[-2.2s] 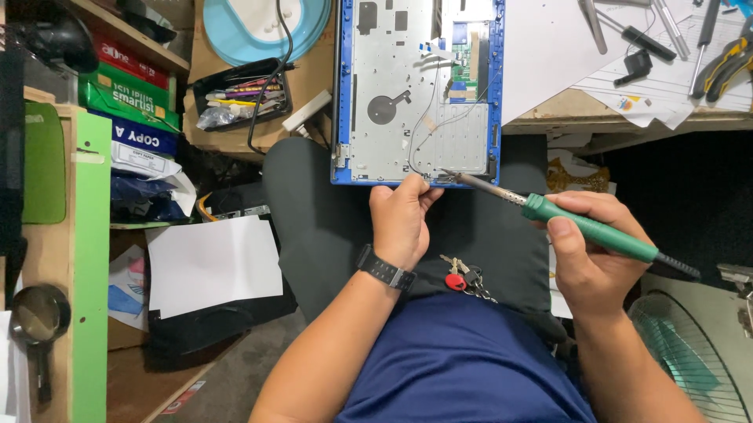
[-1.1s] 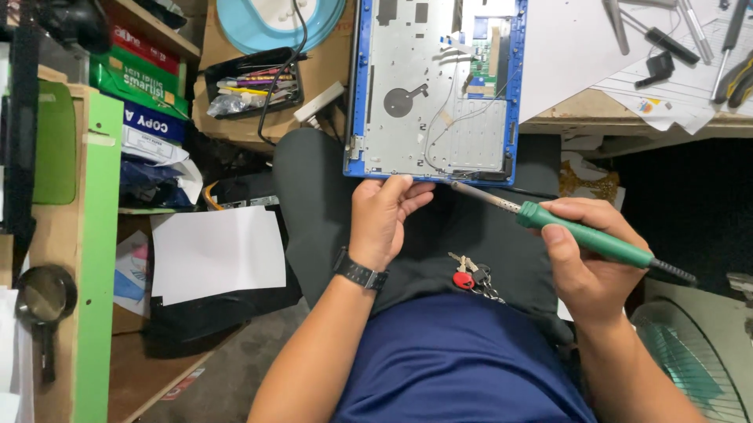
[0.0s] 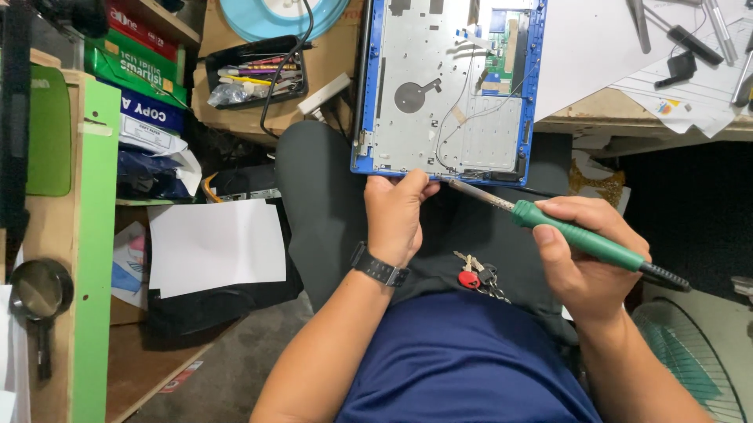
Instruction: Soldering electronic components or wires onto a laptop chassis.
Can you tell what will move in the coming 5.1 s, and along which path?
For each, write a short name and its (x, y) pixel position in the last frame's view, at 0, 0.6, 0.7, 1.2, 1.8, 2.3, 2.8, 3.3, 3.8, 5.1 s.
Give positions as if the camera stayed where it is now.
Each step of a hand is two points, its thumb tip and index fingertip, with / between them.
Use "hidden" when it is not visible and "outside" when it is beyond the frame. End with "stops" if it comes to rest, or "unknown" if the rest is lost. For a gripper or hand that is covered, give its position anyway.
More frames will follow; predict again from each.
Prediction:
green-handled soldering iron: (558, 226) (571, 230) (570, 230) (573, 232) (572, 230) (568, 228) (568, 227) (570, 219) (603, 213) (588, 219)
left hand: (426, 170)/(417, 148) (429, 169)/(413, 139) (431, 171)/(414, 140) (438, 179)/(412, 147) (439, 175)/(410, 145) (437, 175)/(410, 146) (439, 175)/(413, 146) (439, 176)/(412, 145) (440, 176)/(412, 145) (445, 178)/(417, 147)
right hand: (543, 223)/(550, 213) (557, 226)/(565, 214) (555, 226)/(563, 214) (559, 228)/(567, 218) (559, 227)/(566, 216) (554, 225)/(562, 212) (552, 224)/(559, 211) (558, 215)/(561, 205) (591, 210)/(591, 201) (578, 218)/(583, 202)

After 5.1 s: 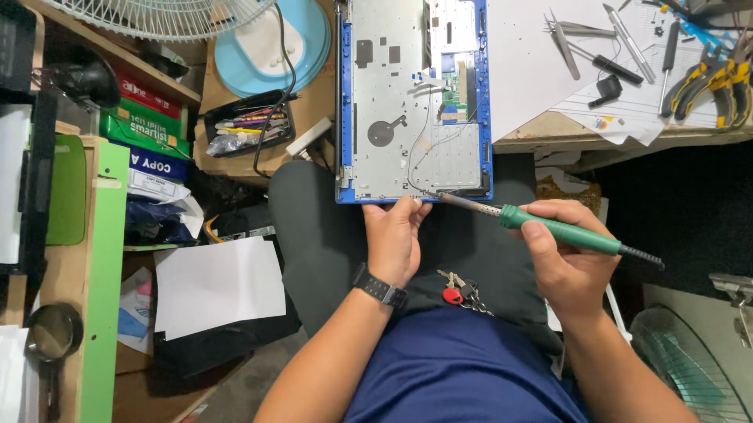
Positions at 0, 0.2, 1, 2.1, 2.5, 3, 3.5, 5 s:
green-handled soldering iron: (538, 224) (544, 227) (482, 225) (477, 220) (476, 218) (477, 209) (497, 201) (504, 215)
left hand: (416, 199)/(389, 173) (411, 200)/(388, 175) (374, 198)/(374, 186) (377, 196)/(368, 181) stops
right hand: (529, 224)/(531, 209) (539, 226)/(540, 215) (473, 221)/(476, 209) (468, 216)/(473, 206) (467, 215)/(472, 206) (469, 207)/(469, 200) (493, 201)/(491, 193) (497, 214)/(499, 203)

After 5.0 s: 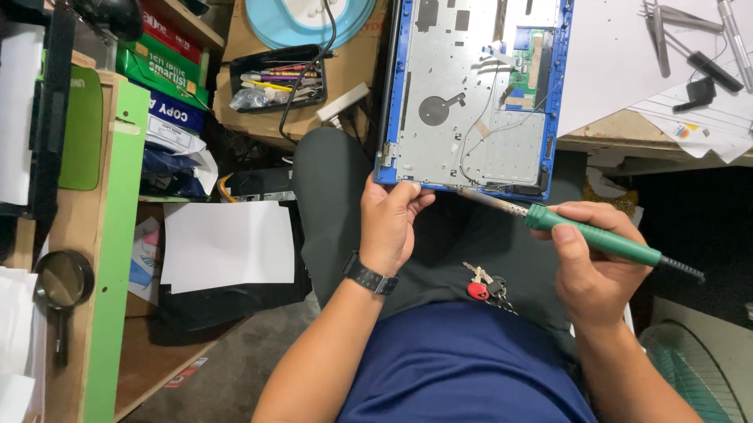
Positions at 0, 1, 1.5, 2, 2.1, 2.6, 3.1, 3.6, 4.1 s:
green-handled soldering iron: (569, 229) (536, 218) (532, 216) (525, 212) (524, 212) (526, 211) (560, 206) (589, 133) (598, 118)
left hand: (414, 183)/(407, 166) (398, 187)/(408, 180) (394, 179)/(408, 181) (395, 178)/(406, 179) (395, 177)/(406, 180) (396, 176)/(408, 179) (393, 171)/(401, 170) (391, 134)/(394, 135) (408, 133)/(395, 139)
right hand: (561, 227)/(565, 215) (529, 216)/(531, 206) (524, 214)/(527, 199) (517, 210)/(520, 196) (516, 210)/(519, 195) (517, 208)/(519, 194) (551, 203)/(554, 193) (579, 131)/(583, 123) (591, 128)/(598, 104)

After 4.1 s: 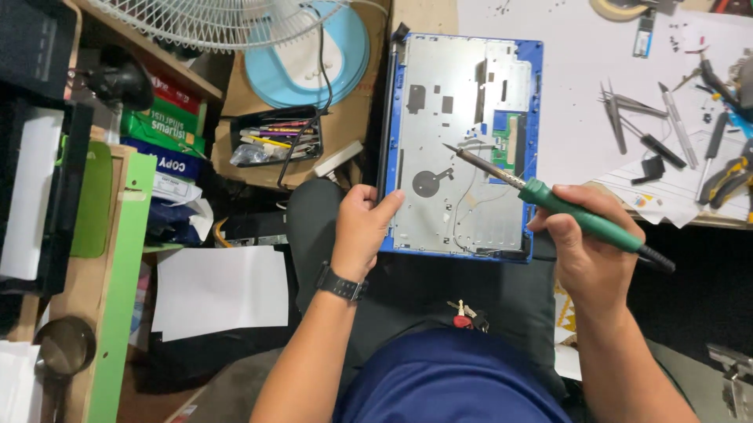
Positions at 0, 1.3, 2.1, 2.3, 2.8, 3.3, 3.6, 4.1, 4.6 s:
green-handled soldering iron: (560, 208) (561, 214) (627, 233) (608, 236) (568, 245) (568, 258) (563, 261) (557, 258) (556, 257)
blue laptop chassis with metal plate: (461, 146) (452, 179) (453, 159) (450, 155) (459, 154) (468, 159) stops
left hand: (399, 195)/(387, 199) (402, 210)/(412, 203) (448, 218)/(442, 189) (457, 210)/(447, 183) (467, 222)/(467, 213) (423, 200)/(423, 196) (434, 201)/(429, 194) stops
right hand: (555, 217)/(559, 196) (553, 218)/(552, 194) (638, 243)/(627, 220) (617, 245)/(606, 220) (556, 251)/(559, 224) (556, 257)/(560, 241) (546, 258)/(553, 245) (541, 257)/(548, 243) (541, 255)/(547, 241)

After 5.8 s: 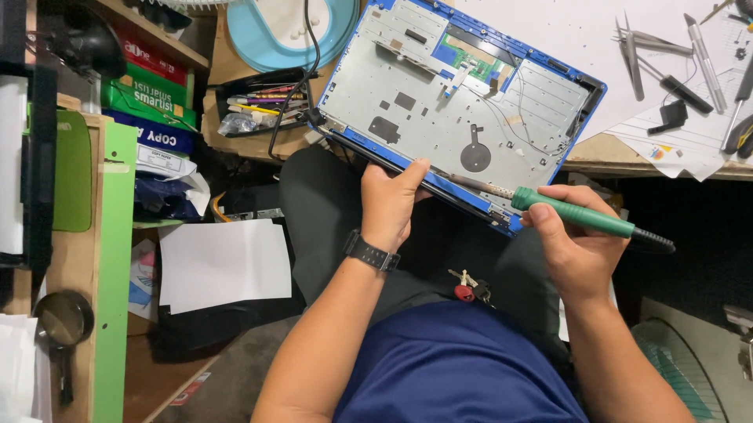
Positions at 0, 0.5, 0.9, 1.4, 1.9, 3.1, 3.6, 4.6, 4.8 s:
green-handled soldering iron: (552, 208) (553, 208) (552, 207) (550, 209) (548, 213) (541, 194) (513, 173) stops
left hand: (425, 159)/(420, 153) (423, 160)/(418, 154) (423, 160)/(417, 152) (424, 160)/(416, 152) (424, 160)/(419, 152) (386, 154)/(392, 155) (377, 138)/(365, 146) stops
right hand: (535, 206)/(541, 192) (535, 205)/(541, 191) (534, 204)/(540, 191) (533, 207)/(540, 193) (531, 213)/(538, 198) (528, 193)/(538, 178) (501, 175)/(507, 159) (495, 172)/(500, 159) (496, 173)/(501, 159)

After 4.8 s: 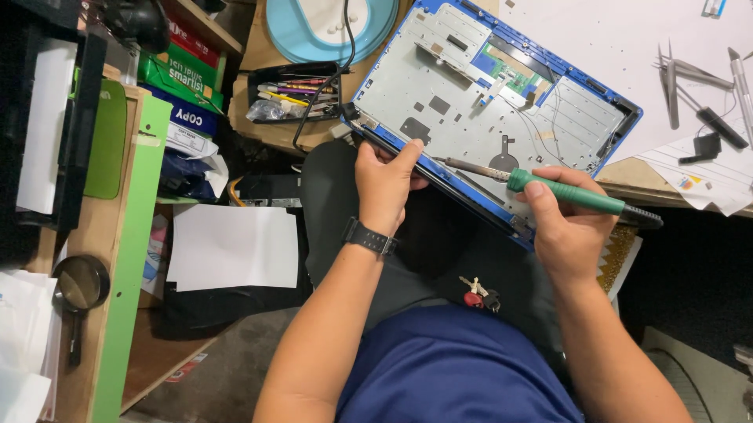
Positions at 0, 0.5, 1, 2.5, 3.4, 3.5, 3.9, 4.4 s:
green-handled soldering iron: (546, 188) (543, 187) (541, 191) (543, 174) (549, 180) (550, 180) (526, 181) (510, 179)
left hand: (418, 141)/(401, 141) (418, 141)/(401, 142) (418, 141)/(401, 142) (414, 152)/(398, 144) (419, 151)/(395, 141) (419, 151)/(395, 141) (384, 129)/(383, 131) (380, 129)/(380, 131)
right hand: (531, 186)/(538, 173) (530, 186)/(536, 173) (528, 189)/(536, 177) (533, 173)/(544, 159) (539, 180)/(551, 166) (538, 180)/(550, 166) (514, 179)/(523, 165) (498, 179)/(507, 164)

